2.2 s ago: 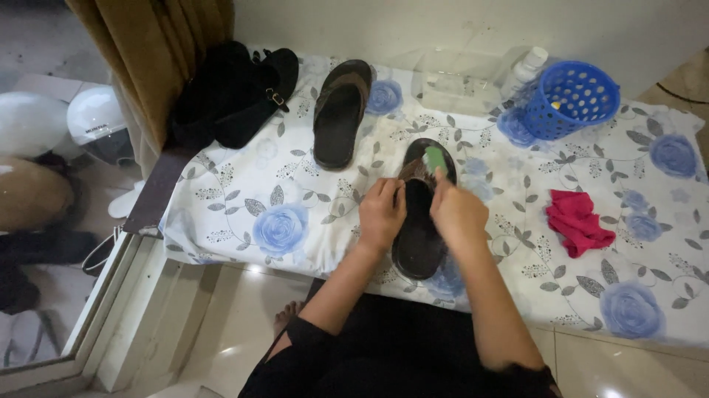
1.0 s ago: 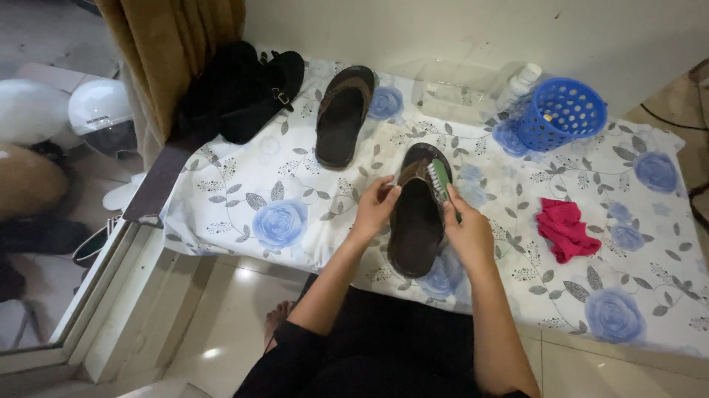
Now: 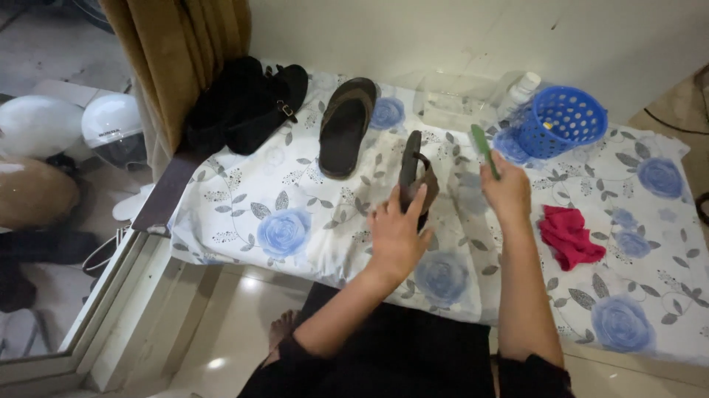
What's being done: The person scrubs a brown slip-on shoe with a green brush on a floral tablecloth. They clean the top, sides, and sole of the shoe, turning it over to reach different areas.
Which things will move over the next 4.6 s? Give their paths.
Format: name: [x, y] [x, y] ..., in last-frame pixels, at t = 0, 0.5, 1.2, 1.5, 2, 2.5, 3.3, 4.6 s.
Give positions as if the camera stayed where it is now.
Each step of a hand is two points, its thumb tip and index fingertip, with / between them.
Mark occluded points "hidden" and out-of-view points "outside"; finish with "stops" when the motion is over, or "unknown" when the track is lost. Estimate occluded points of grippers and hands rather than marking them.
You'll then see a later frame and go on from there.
brown flip-flop sandal: [414, 181] [419, 192] [435, 191] [438, 192] [437, 196] [433, 197] [437, 200] [443, 211]
green scrub brush: [484, 149] [479, 100] [476, 105] [481, 111] [486, 119] [456, 215] [413, 239] [465, 218]
left hand: [429, 230]/[419, 186] [394, 231]/[391, 192] [400, 223]/[399, 203] [400, 222]/[400, 204] [399, 224]/[394, 207] [404, 224]/[396, 206] [401, 236]/[395, 219] [419, 240]/[411, 226]
right hand: [479, 169]/[487, 156] [482, 108]/[484, 105] [476, 116]/[483, 113] [484, 122]/[489, 116] [486, 131]/[491, 125] [460, 248]/[461, 228] [420, 274]/[420, 247] [464, 246]/[466, 239]

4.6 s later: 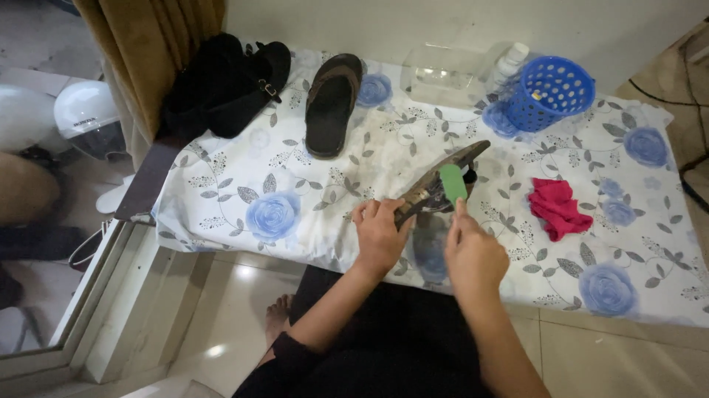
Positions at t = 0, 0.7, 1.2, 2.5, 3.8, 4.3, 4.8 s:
green scrub brush: [455, 191] [444, 199] [460, 191] [454, 193] [423, 198] [414, 200] [443, 183]
left hand: [410, 216]/[402, 203] [408, 217]/[400, 205] [410, 216]/[403, 205] [399, 205]/[389, 196] [399, 213]/[388, 202] [399, 212]/[385, 203] [397, 209]/[382, 203]
right hand: [455, 219]/[456, 212] [444, 233]/[445, 213] [460, 223]/[461, 210] [452, 226]/[453, 207] [419, 230]/[418, 226] [417, 231]/[418, 225] [447, 218]/[447, 198]

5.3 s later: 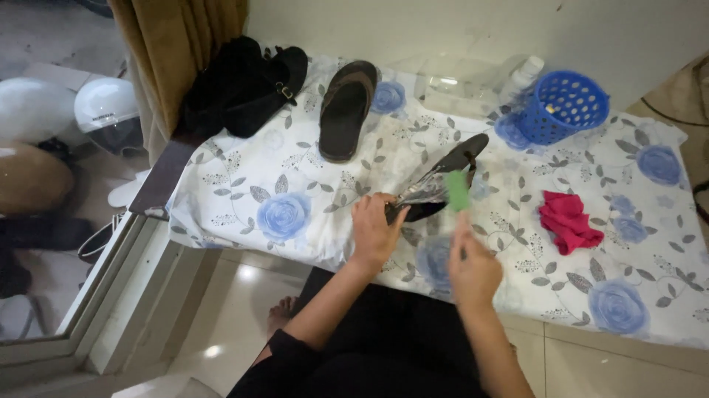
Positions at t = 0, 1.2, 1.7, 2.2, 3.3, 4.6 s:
green scrub brush: [459, 199] [444, 202] [419, 211] [410, 213] [457, 191] [436, 203]
right hand: [455, 229]/[456, 237] [441, 240]/[445, 216] [421, 249]/[421, 247] [417, 247]/[413, 230] [459, 225]/[457, 221] [442, 238]/[440, 218]

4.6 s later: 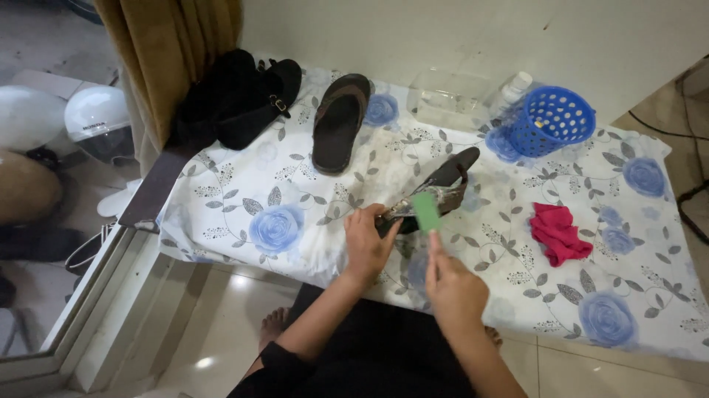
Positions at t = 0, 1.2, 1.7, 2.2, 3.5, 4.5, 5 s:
green scrub brush: [428, 219] [449, 208] [440, 213] [430, 217] [459, 209] [428, 227] [409, 237]
left hand: [401, 224]/[383, 209] [401, 221]/[386, 205] [403, 223]/[387, 207] [402, 225]/[383, 204] [399, 227]/[389, 217] [394, 231]/[386, 218] [395, 240]/[390, 224]
right hand: [434, 254]/[432, 234] [448, 239]/[449, 221] [433, 255]/[441, 225] [423, 261]/[427, 231] [455, 233]/[471, 219] [432, 241]/[425, 264] [416, 249]/[411, 271]

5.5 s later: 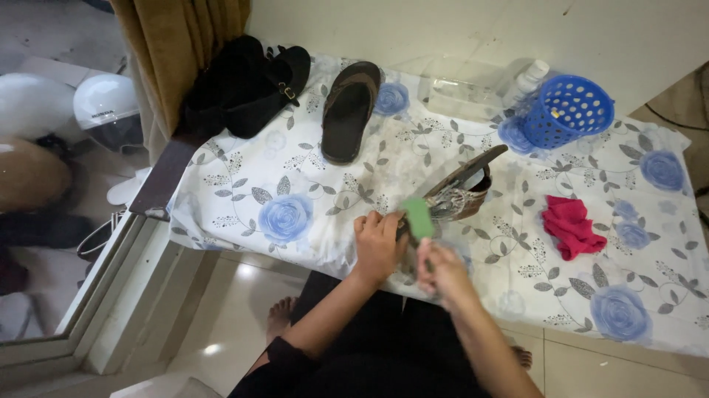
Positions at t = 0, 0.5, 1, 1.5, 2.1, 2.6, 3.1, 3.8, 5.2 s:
brown flip-flop sandal: [451, 191] [451, 190] [451, 183] [444, 190] [449, 183] [443, 179] [445, 178] [438, 183] [437, 182]
green scrub brush: [420, 227] [434, 220] [446, 215] [458, 209] [438, 217] [447, 211] [443, 211] [457, 203] [455, 200]
left hand: [408, 227]/[401, 216] [405, 228]/[399, 213] [405, 228]/[399, 215] [406, 227]/[398, 217] [406, 220]/[398, 212] [408, 214]/[394, 206] stops
right hand: [427, 235]/[421, 260] [439, 234]/[433, 255] [450, 233]/[440, 249] [463, 224]/[453, 247] [441, 236]/[432, 255] [449, 224]/[437, 246] [445, 225]/[437, 247] [458, 215]/[448, 234] [462, 214]/[454, 235]

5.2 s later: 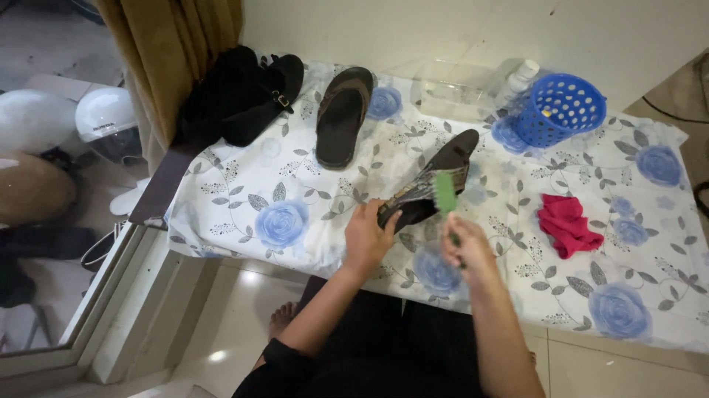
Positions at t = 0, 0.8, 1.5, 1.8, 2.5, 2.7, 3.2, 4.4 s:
brown flip-flop sandal: [429, 184] [424, 203] stops
green scrub brush: [446, 201] [461, 195] [460, 176] [460, 176] [442, 183] [459, 175] [434, 177] [423, 174]
left hand: [399, 213]/[383, 207] [403, 224]/[396, 208] [399, 223]/[398, 213] [398, 223]/[398, 218] stops
right hand: [454, 215]/[447, 236] [457, 207]/[458, 214] [463, 186]/[471, 202] [461, 187]/[474, 204] [444, 193]/[454, 207] [460, 183]/[470, 198] [435, 187]/[449, 200] [427, 186]/[444, 195]

